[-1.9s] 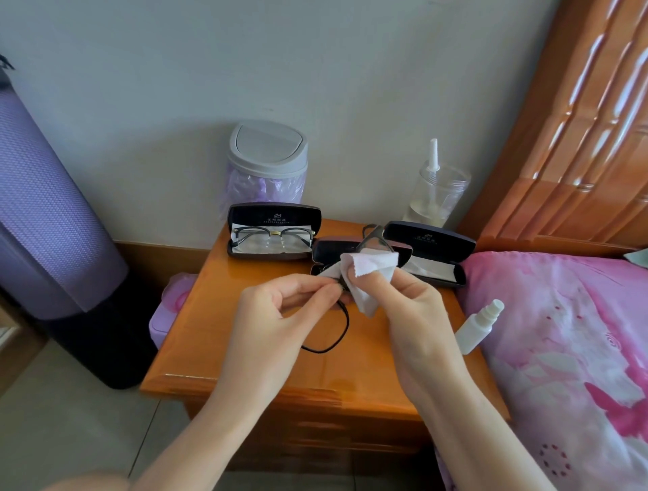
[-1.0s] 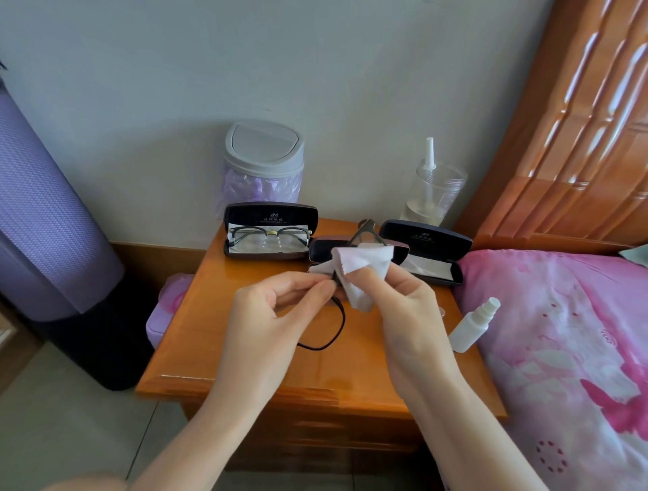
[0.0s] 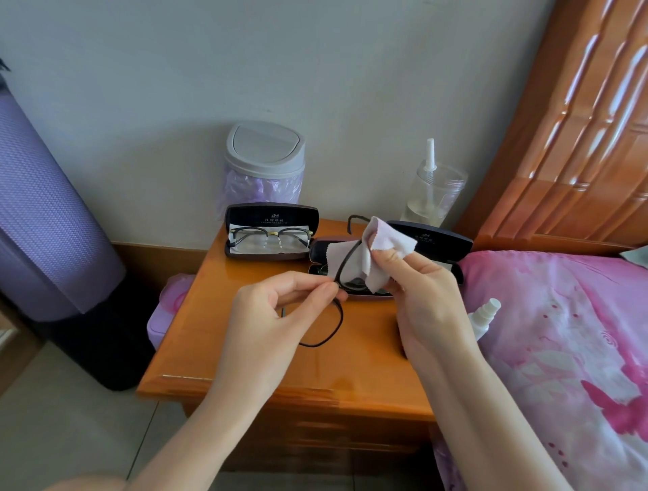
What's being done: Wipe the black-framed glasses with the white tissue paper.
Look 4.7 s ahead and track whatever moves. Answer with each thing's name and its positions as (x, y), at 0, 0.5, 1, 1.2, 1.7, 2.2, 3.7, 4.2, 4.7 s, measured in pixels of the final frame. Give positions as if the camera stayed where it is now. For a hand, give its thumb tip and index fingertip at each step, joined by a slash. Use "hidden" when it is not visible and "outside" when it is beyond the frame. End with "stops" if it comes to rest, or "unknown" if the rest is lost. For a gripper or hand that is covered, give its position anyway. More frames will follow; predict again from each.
white wiping tissue: (373, 254) (365, 260) (357, 286) (359, 285) (368, 252) (350, 276) (350, 274) (361, 251) (371, 256)
left hand: (336, 288)/(347, 283) (328, 285)/(337, 277) (335, 289)/(345, 280) (335, 287)/(341, 276) (334, 285)/(343, 283) (332, 284)/(338, 277) (328, 286)/(335, 277) (328, 281)/(337, 280) (329, 279)/(338, 274)
right hand: (371, 248)/(362, 250) (367, 258)/(354, 250) (346, 290)/(348, 272) (347, 286)/(352, 276) (374, 250)/(360, 242) (342, 279)/(335, 270) (339, 275)/(326, 269) (362, 246)/(350, 249) (366, 250)/(359, 255)

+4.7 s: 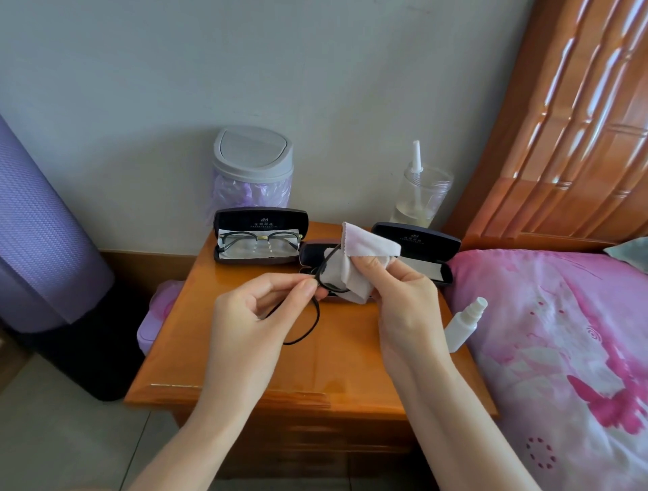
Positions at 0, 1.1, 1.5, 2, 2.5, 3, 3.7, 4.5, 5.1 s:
white wiping tissue: (357, 259) (331, 282) (355, 269) (328, 277) (351, 286) (351, 254) (349, 255) (356, 261) (335, 278)
left hand: (316, 283)/(324, 277) (304, 278)/(312, 269) (312, 279)/(320, 280) (310, 280)/(319, 267) (315, 284)/(324, 281) (316, 284)/(325, 284) (317, 285)/(325, 285) (309, 279)/(316, 276) (310, 281)/(319, 275)
right hand: (353, 253)/(346, 258) (322, 281)/(310, 283) (351, 271)/(342, 269) (322, 280)/(311, 280) (337, 284)/(325, 282) (354, 250)/(342, 259) (350, 252)/(341, 252) (360, 257)/(343, 262) (325, 280)/(320, 275)

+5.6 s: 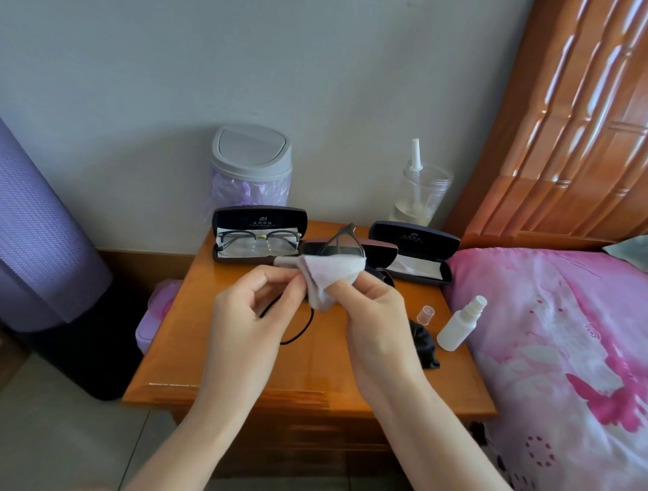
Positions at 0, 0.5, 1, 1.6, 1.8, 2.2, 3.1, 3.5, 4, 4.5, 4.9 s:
white wiping tissue: (327, 275) (332, 258) (349, 261) (336, 297) (342, 293) (345, 260) (341, 255) (328, 277) (333, 270) (350, 268) (333, 294)
left hand: (309, 280)/(317, 274) (313, 279)/(321, 273) (308, 279)/(317, 280) (307, 284)/(314, 274) (308, 282)/(317, 278) (314, 285)/(321, 287) (316, 283)/(324, 285) (311, 282)/(319, 274) (317, 284)/(324, 279) (309, 282)/(316, 279) (304, 284)/(313, 273)
right hand: (318, 277)/(306, 270) (334, 258)/(324, 256) (355, 262)/(336, 277) (328, 295)/(322, 284) (336, 291)/(331, 282) (351, 260)/(338, 257) (352, 260)/(340, 261) (325, 287)/(305, 283) (338, 270)/(325, 267) (359, 269)/(343, 284) (327, 293)/(316, 282)

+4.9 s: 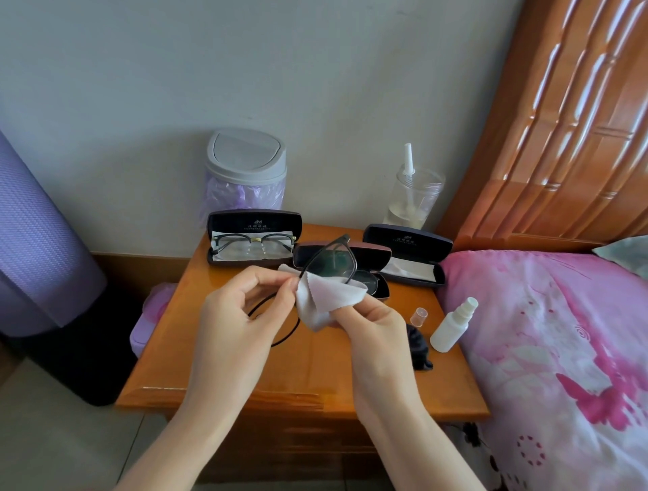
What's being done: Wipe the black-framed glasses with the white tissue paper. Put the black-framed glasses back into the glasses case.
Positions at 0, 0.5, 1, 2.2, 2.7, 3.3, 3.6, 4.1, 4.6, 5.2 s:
black-framed glasses: (299, 280) (302, 284) (301, 283) (306, 285) (295, 276) (291, 278) (294, 282) (312, 287) (346, 264) (370, 274)
white wiping tissue: (325, 297) (323, 279) (321, 272) (342, 266) (338, 302) (341, 352) stops
left hand: (297, 286)/(306, 276) (309, 285)/(313, 280) (302, 283)/(310, 275) (305, 286)/(314, 286) (290, 276)/(299, 276) (290, 277)/(297, 283) (293, 280)/(303, 288) (312, 283)/(320, 287) (271, 250)/(283, 245) (296, 253)/(325, 242)
right hand: (319, 296)/(309, 285) (327, 285)/(313, 270) (315, 278)/(300, 271) (349, 259)/(339, 257) (340, 290)/(330, 300) (387, 242)/(366, 232) (366, 263)/(347, 250) (376, 267)/(366, 272) (412, 256)/(398, 259) (431, 272)/(414, 268)

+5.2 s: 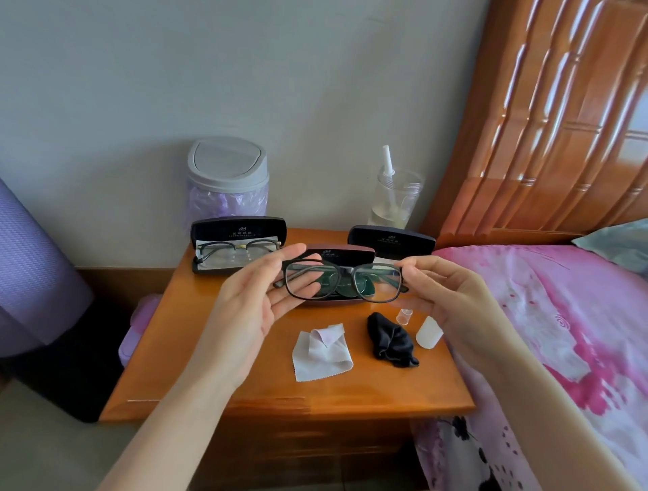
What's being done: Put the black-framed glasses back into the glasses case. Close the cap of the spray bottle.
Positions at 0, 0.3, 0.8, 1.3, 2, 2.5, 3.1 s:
black-framed glasses: (345, 275) (395, 263) (404, 255) (388, 260) (395, 264) stops
small clear bottle cap: (404, 317) (404, 317) (404, 317) (404, 317) (404, 315) (467, 270) (439, 302)
small white spray bottle: (429, 332) (429, 332) (429, 332) (429, 332) (429, 332) (430, 324) (416, 328)
left hand: (274, 258)/(303, 246) (323, 252)/(345, 245) (359, 287)/(378, 283) (366, 299)/(385, 293) (381, 309)/(394, 302) (452, 332)/(439, 286) (441, 324)/(442, 305)
right hand: (408, 271)/(393, 267) (448, 259)/(431, 255) (443, 253)/(435, 251) (425, 256)/(417, 253) (408, 319)/(394, 306) (473, 279)/(459, 256) (440, 307)/(430, 293)

